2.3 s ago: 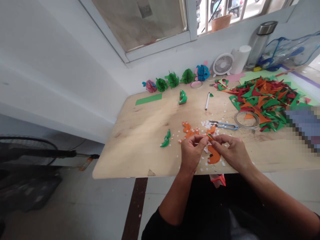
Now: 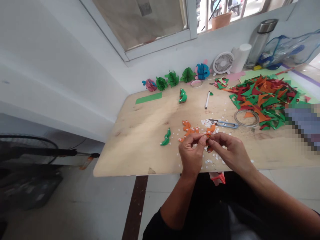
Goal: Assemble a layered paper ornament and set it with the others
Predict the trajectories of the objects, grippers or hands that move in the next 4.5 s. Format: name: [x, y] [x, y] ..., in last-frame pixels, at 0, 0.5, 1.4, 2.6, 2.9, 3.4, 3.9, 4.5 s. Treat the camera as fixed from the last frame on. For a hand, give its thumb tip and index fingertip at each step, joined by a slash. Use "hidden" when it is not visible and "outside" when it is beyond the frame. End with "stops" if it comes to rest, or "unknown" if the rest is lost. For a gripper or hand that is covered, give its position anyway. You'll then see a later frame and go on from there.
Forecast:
layered orange paper cutout stack: [209, 142] [208, 143] [206, 142] [208, 142] [209, 138] [207, 137] [207, 136] [199, 134]
left hand: [205, 137]/[207, 137] [206, 140]/[207, 140] [203, 139]/[205, 139] [200, 131]/[199, 134] [204, 136]/[204, 135] [207, 139]/[207, 138] [211, 145]/[212, 147] [205, 142]/[206, 141]
right hand: [207, 141]/[208, 146] [208, 142]/[209, 147] [209, 143]/[209, 146] [211, 147]/[208, 140] [212, 144]/[211, 143] [212, 143]/[213, 146] [214, 143]/[215, 146] [214, 148]/[210, 150]

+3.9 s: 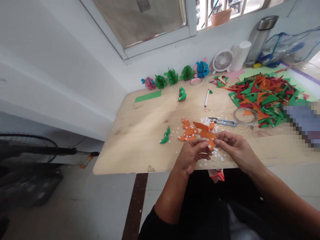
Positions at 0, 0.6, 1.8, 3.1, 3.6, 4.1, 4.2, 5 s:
layered orange paper cutout stack: [206, 134] [199, 132] [199, 136] [206, 136] [218, 127] [222, 123] [223, 123] [225, 124]
left hand: [210, 143]/[211, 144] [204, 139]/[205, 138] [205, 143]/[207, 142] [211, 144]/[210, 146] [191, 125]/[192, 125] [183, 102]/[181, 97] [183, 102]/[182, 98] [181, 104]/[181, 103]
right hand: [213, 140]/[214, 143] [213, 145]/[209, 147] [209, 145]/[209, 148] [218, 139]/[211, 142] [223, 132]/[221, 134] [228, 127]/[225, 130] [229, 126]/[225, 129] [228, 129]/[224, 131]

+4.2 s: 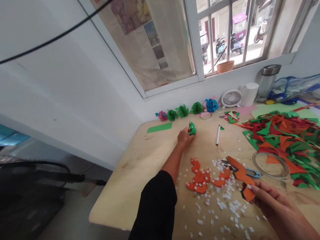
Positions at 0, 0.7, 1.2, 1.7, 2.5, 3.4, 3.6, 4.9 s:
layered orange paper cutout stack: [242, 177] [245, 179] [241, 194] [208, 201] [186, 191] [183, 196] [182, 203] [177, 197]
thick green paper cutout stack: [192, 129] [189, 132] [183, 190] [182, 209] [184, 210] [181, 213] [177, 217] [178, 217]
left hand: [193, 136]/[192, 132] [191, 139]/[192, 138] [185, 205]/[186, 194] [189, 223]/[188, 214] [185, 207]/[183, 198] [184, 210]/[185, 202] [184, 213]/[184, 205] [183, 217]/[182, 202]
right hand: [251, 186]/[246, 185] [251, 189]/[246, 189] [249, 209]/[246, 208] [213, 215]/[213, 216] [187, 200]/[190, 201] [186, 208]/[187, 205] [185, 216]/[184, 213] [179, 207]/[181, 208]

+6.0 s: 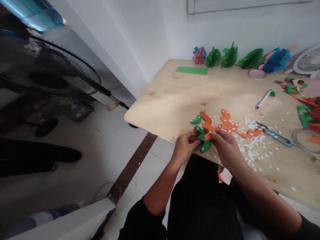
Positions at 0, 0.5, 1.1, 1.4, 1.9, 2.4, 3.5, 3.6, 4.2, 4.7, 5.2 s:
layered orange paper cutout stack: [207, 127] [210, 126] [213, 132] [214, 132] [215, 134] [216, 136] [218, 136] [219, 136] [212, 137] [203, 139] [201, 147]
left hand: [201, 143]/[202, 137] [197, 142]/[197, 136] [200, 135]/[196, 139] [201, 136]/[197, 139] [198, 138]/[197, 139] [197, 139]/[198, 132] [196, 139]/[199, 134] [196, 140]/[198, 135] [198, 141]/[199, 138] [204, 144]/[203, 144] [202, 152]/[201, 147]
right hand: [209, 132]/[209, 134] [213, 132]/[211, 133] [215, 139]/[214, 141] [216, 139]/[217, 145] [216, 141]/[218, 146] [216, 140]/[221, 148] [220, 141]/[223, 149] [221, 142]/[225, 152] [215, 145]/[214, 149] [214, 153]/[209, 150] [208, 158]/[205, 166]

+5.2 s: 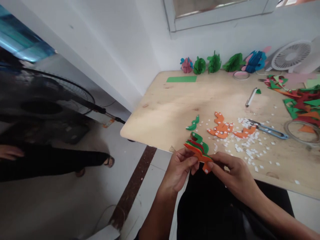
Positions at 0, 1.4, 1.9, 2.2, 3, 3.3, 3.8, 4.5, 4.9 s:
layered orange paper cutout stack: [198, 153] [209, 141] [208, 142] stops
thick green paper cutout stack: [199, 141] [200, 147] stops
left hand: [200, 157]/[199, 153] [201, 146]/[201, 146] [199, 143]/[200, 146] [198, 142]/[200, 146] [198, 143]/[200, 146] [197, 143]/[199, 147] [198, 147]/[201, 147] stops
right hand: [207, 163]/[206, 171] [213, 147]/[214, 151] [212, 149]/[213, 151] stops

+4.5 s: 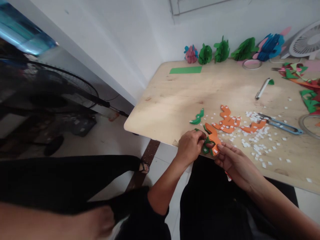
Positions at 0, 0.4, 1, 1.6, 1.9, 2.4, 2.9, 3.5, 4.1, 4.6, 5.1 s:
layered orange paper cutout stack: [213, 138] [213, 138] [214, 139] [214, 138] [214, 138] [225, 131] [213, 123] [208, 126] [206, 127] stops
left hand: [202, 141]/[206, 140] [204, 140]/[205, 142] [205, 142]/[205, 143] [195, 141]/[197, 142] [193, 138]/[194, 139] [191, 136]/[194, 131] [190, 133]/[194, 131] [199, 131]/[200, 130] [200, 132]/[199, 132] [199, 131]/[201, 128] [196, 129]/[200, 131]
right hand: [217, 145]/[218, 147] [217, 145]/[217, 147] [218, 145]/[219, 148] [218, 145]/[217, 146] [219, 145]/[218, 147] [230, 140]/[230, 142] [218, 128]/[216, 131] [212, 131]/[211, 133] [210, 133]/[210, 134] [208, 133]/[208, 135] [208, 134]/[209, 137]

